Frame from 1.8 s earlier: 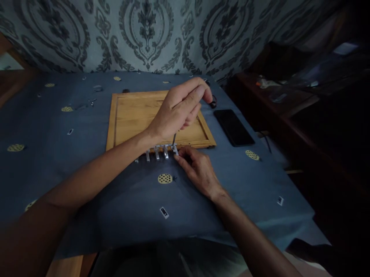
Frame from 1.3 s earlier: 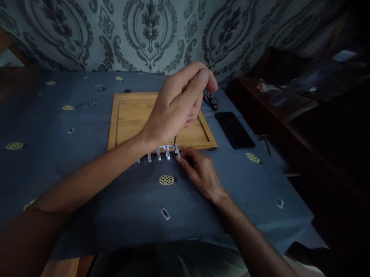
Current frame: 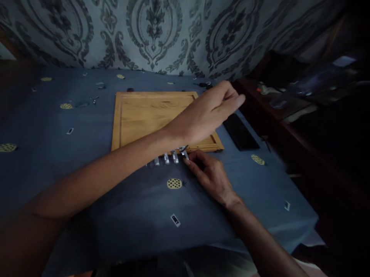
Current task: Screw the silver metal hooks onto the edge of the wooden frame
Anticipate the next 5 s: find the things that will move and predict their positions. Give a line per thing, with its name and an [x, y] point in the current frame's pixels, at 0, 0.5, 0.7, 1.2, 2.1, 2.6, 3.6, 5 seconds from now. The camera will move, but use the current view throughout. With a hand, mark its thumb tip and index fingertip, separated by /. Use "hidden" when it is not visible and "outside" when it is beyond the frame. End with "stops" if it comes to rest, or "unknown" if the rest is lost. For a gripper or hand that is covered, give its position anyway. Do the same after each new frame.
left hand: [242, 95]/[231, 107] [272, 100]/[250, 126] [272, 77]/[234, 112] [261, 80]/[232, 111] [260, 96]/[236, 116] [280, 90]/[252, 123] [263, 95]/[233, 119] [232, 18]/[265, 98]

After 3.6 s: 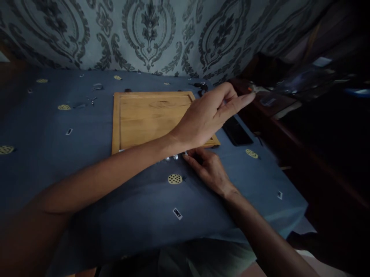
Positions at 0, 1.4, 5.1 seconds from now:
left hand: [253, 91]/[228, 113] [223, 22]/[255, 92] unknown

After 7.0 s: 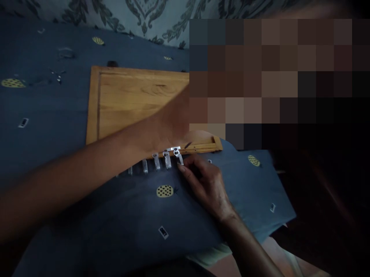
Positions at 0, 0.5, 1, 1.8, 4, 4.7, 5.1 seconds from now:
yellow and black screwdriver: [188, 144] hidden hidden hidden hidden [206, 265] [208, 251]
right hand: [180, 165]/[183, 171] [180, 165]/[183, 172] [181, 167]/[182, 171] [205, 185]/[202, 191] unknown

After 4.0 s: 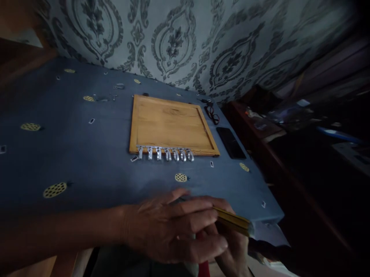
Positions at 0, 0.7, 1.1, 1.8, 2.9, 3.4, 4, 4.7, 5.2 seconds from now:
yellow and black screwdriver: hidden [223, 202] [223, 198] [239, 141] [238, 141] [242, 140] [249, 138] [222, 163] [132, 194]
left hand: [193, 246]/[215, 242] [187, 233]/[189, 227] [186, 233]/[187, 225] [181, 222]/[181, 222] [189, 209]/[183, 216] [205, 204]/[203, 204] [205, 208]/[200, 208] [128, 154]/[132, 152] [98, 95]/[93, 89]

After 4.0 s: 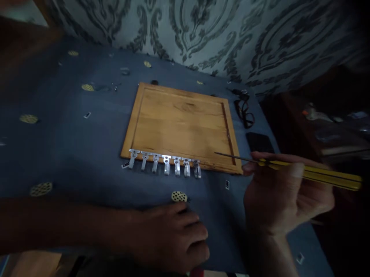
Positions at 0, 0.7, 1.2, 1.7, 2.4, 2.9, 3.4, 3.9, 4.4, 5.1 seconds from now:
yellow and black screwdriver: [301, 172] [231, 201] [113, 206] [102, 162] [113, 191] stops
silver metal hook: [103, 88] [103, 88] hidden hidden [156, 165] [189, 171] [201, 163] [199, 163] [199, 163] [201, 166]
left hand: [198, 250]/[191, 247] [96, 172]/[110, 166] [94, 85]/[90, 77] unknown
right hand: [294, 161]/[276, 159] [223, 206]/[217, 202] [97, 217]/[90, 203] [100, 203]/[93, 186] [169, 209]/[160, 199] [204, 220]/[198, 219] [213, 179]/[210, 184] [211, 176]/[208, 182] stops

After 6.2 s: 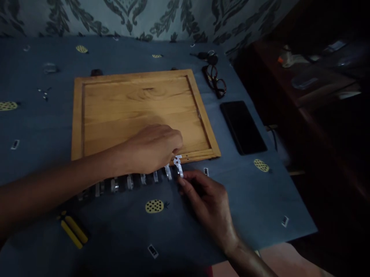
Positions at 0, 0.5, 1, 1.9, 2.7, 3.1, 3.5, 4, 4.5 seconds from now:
right hand: [180, 178]/[178, 181] [181, 177]/[178, 183] [181, 178]/[178, 183] [182, 179]/[182, 171] [183, 178]/[179, 174] [183, 179]/[177, 174] [182, 177]/[175, 172] [181, 173]/[178, 166] [180, 170]/[187, 173]

